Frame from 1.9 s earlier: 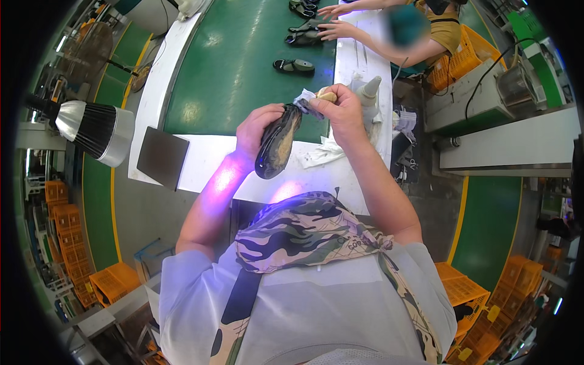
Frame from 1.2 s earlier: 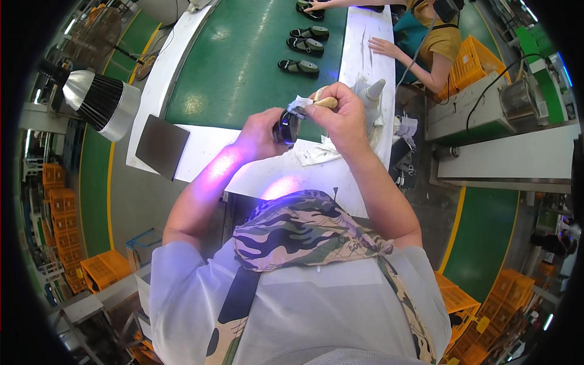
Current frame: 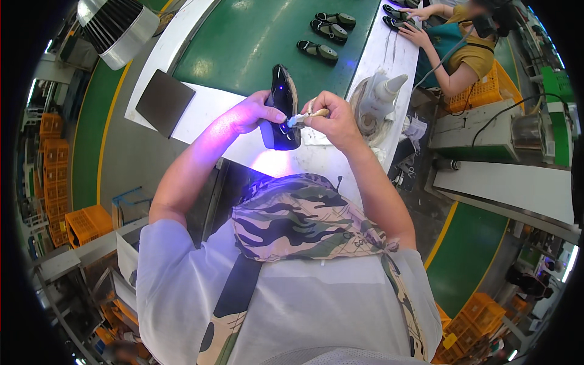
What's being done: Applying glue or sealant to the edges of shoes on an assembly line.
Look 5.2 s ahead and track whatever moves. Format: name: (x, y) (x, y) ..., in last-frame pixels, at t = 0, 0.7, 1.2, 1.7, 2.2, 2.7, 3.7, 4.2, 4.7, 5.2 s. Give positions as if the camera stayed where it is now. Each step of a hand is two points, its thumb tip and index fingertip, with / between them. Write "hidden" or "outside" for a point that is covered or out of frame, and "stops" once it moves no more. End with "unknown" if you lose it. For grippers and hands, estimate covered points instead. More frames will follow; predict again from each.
wooden-handled applicator with cloth tip: (307, 117) (319, 119) (302, 127) (236, 154) (216, 176) (209, 186) (356, 155) (374, 186) (365, 187) (362, 168)
glossy black shoe: (283, 108) (267, 119) (245, 137) (174, 187) (141, 253) (190, 337) hidden hidden hidden hidden
glossy black shoe: (317, 51) (317, 51) (317, 51) (317, 51) (317, 51) (317, 51) (317, 51) (317, 51) (310, 67) (313, 45)
left hand: (282, 120)/(290, 105) (257, 120)/(269, 105) (249, 138)/(247, 117) (213, 175)/(193, 159) (147, 252)/(137, 250) (179, 337)/(182, 337) (247, 146)/(242, 145) (314, 77)/(306, 87) (320, 61)/(314, 71) (304, 59)/(316, 54)
right hand: (307, 120)/(317, 114) (321, 121)/(330, 117) (302, 128)/(312, 124) (236, 148)/(243, 143) (218, 172)/(219, 167) (211, 183)/(212, 177) (360, 150)/(363, 150) (381, 182)/(384, 185) (373, 186)/(375, 190) (370, 167)/(373, 166)

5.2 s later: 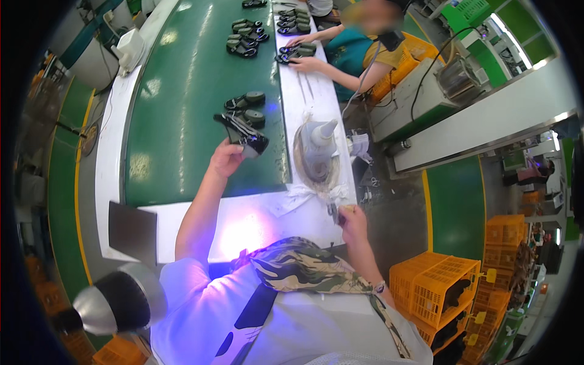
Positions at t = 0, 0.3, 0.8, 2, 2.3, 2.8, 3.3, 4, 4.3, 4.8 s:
wooden-handled applicator with cloth tip: (335, 213) (327, 178) (270, 167) (272, 189) (267, 211) (246, 257) (213, 290) (203, 312) (200, 314) (240, 245)
glossy black shoe: (242, 133) (236, 165) (249, 226) (279, 240) (277, 253) (232, 283) (205, 325) (201, 362) outside outside
left hand: (239, 147)/(245, 135) (245, 178)/(242, 154) (245, 205)/(237, 195) (281, 251)/(265, 221) (274, 250)/(264, 227) (230, 272)/(226, 256) (202, 320)/(194, 297) (209, 340)/(192, 345) outside outside
right hand: (341, 208)/(342, 205) (329, 179)/(331, 173) (271, 170)/(277, 162) (272, 190)/(278, 182) (269, 212)/(274, 203) (250, 257)/(249, 249) (215, 290)/(212, 283) (202, 313)/(199, 307) (198, 311)/(195, 306) (236, 241)/(236, 236)

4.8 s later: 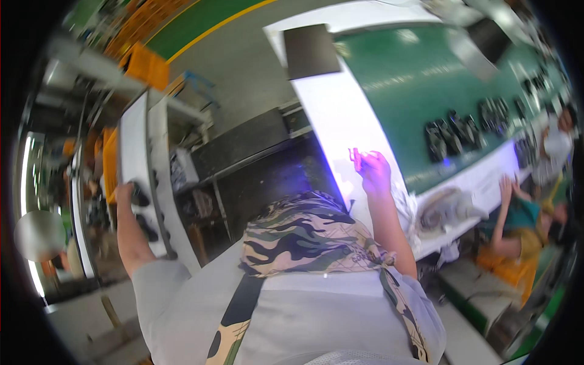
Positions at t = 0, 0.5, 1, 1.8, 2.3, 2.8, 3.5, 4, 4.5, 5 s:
wooden-handled applicator with cloth tip: (358, 159) (401, 192) (397, 247) (430, 223) (446, 163) (441, 167) (442, 169) (400, 177) (373, 179) (328, 140)
glossy black shoe: (138, 193) hidden hidden hidden hidden hidden hidden (122, 193) stops
glossy black shoe: (435, 141) (435, 141) (431, 144) (455, 114) (416, 143) (416, 163) (408, 182) (387, 180) (346, 149) (265, 124)
left hand: (134, 185)/(126, 184) (296, 114)/(290, 109) (440, 144)/(421, 147) (432, 118)/(451, 121) (413, 152)/(427, 135) (413, 160)/(430, 150) (384, 193)/(401, 178) (371, 186)/(384, 172) (343, 156)/(352, 144) (281, 136)/(285, 117)
right hand: (362, 154)/(365, 152) (409, 190)/(409, 193) (403, 250)/(403, 253) (437, 225)/(439, 225) (445, 164)/(450, 170) (442, 168)/(448, 170) (441, 171)/(448, 176) (400, 180)/(410, 181) (372, 181)/(383, 178) (328, 139)/(339, 139)

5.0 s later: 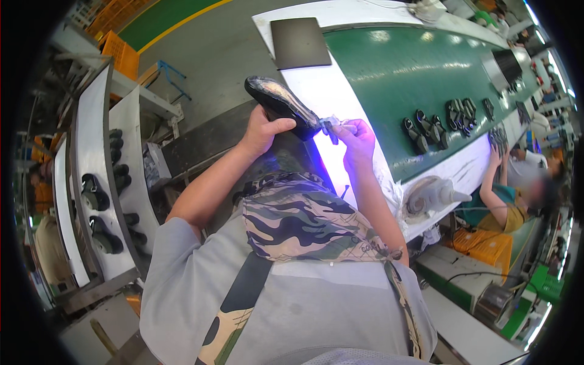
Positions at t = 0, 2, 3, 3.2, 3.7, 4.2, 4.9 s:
wooden-handled applicator with cloth tip: (336, 129) (404, 222) (379, 253) (393, 243) (437, 171) (429, 143) (426, 145)
glossy black shoe: (283, 108) hidden hidden hidden hidden (64, 141) (64, 141)
glossy black shoe: (415, 135) (415, 135) (412, 136) (433, 132) (411, 139) (399, 138) (389, 156)
left hand: (292, 123)/(293, 104) (357, 139)/(348, 141) (410, 140)/(410, 140) (426, 132)/(435, 133) (412, 150)/(427, 134) (403, 141)/(420, 127) (379, 173)/(392, 155)
right hand: (336, 128)/(345, 128) (410, 224)/(411, 225) (384, 258)/(381, 262) (399, 248)/(397, 252) (438, 172)/(440, 176) (429, 143)/(433, 145) (423, 147)/(431, 151)

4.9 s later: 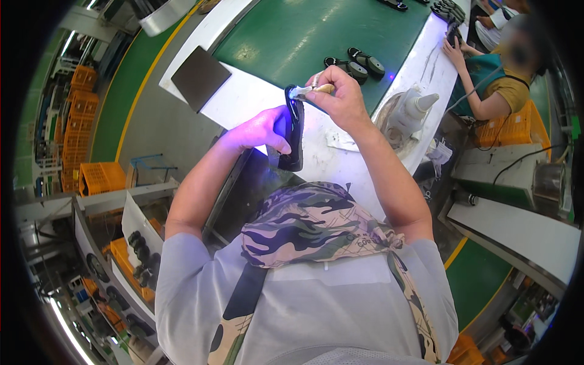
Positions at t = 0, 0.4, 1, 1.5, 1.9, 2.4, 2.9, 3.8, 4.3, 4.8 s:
wooden-handled applicator with cloth tip: (310, 90) (283, 130) (234, 131) (210, 135) (233, 140) (243, 146) (245, 153) (257, 147) (258, 150) (298, 153)
glossy black shoe: (97, 267) (97, 267) (97, 267) (97, 267) (97, 267) (99, 278) (102, 288) (109, 308) hidden hidden
glossy black shoe: (292, 128) (260, 130) (198, 144) (157, 151) (66, 202) (84, 247) (78, 249) (76, 244) (91, 278) hidden
left hand: (288, 153)/(299, 122) (260, 138)/(268, 122) (196, 151)/(204, 130) (170, 157)/(157, 142) (69, 201)/(61, 199) (80, 240)/(76, 247) (99, 276)/(90, 275) (70, 237)/(66, 241) (86, 276)/(78, 275) (69, 268)/(68, 269)
right hand: (310, 95)/(322, 91) (284, 134)/(292, 126) (234, 131)/(240, 125) (211, 127)/(215, 127) (235, 134)/(237, 132) (244, 140)/(246, 138) (247, 148)/(249, 146) (260, 141)/(264, 140) (259, 144)/(264, 142) (297, 146)/(302, 145)

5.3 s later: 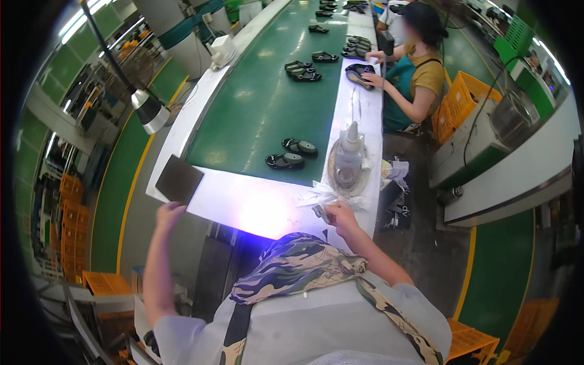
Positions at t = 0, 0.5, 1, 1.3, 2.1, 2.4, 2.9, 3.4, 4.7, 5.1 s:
wooden-handled applicator with cloth tip: (322, 212) (353, 229) (347, 236) (342, 215) (282, 158) (268, 151) (254, 173) (231, 217) (170, 265) (185, 258)
glossy black shoe: (285, 161) (284, 163) (290, 150) (284, 151) (259, 173) (261, 179) (246, 203) (201, 224) (153, 295) (155, 362)
left hand: (184, 208)/(178, 204) (285, 158)/(292, 167) (292, 146)/(294, 151) (283, 152)/(296, 150) (275, 183)/(268, 162) (271, 205)/(271, 184) (259, 220)/(264, 205) (217, 230)/(220, 218) (174, 284)/(165, 283) (161, 361)/outside
right hand: (324, 205)/(328, 207) (361, 224)/(363, 226) (354, 233)/(358, 234) (347, 211)/(352, 211) (282, 157)/(288, 155) (268, 153)/(274, 148) (257, 173)/(261, 168) (234, 215)/(235, 209) (167, 262)/(169, 259) (182, 252)/(184, 254)

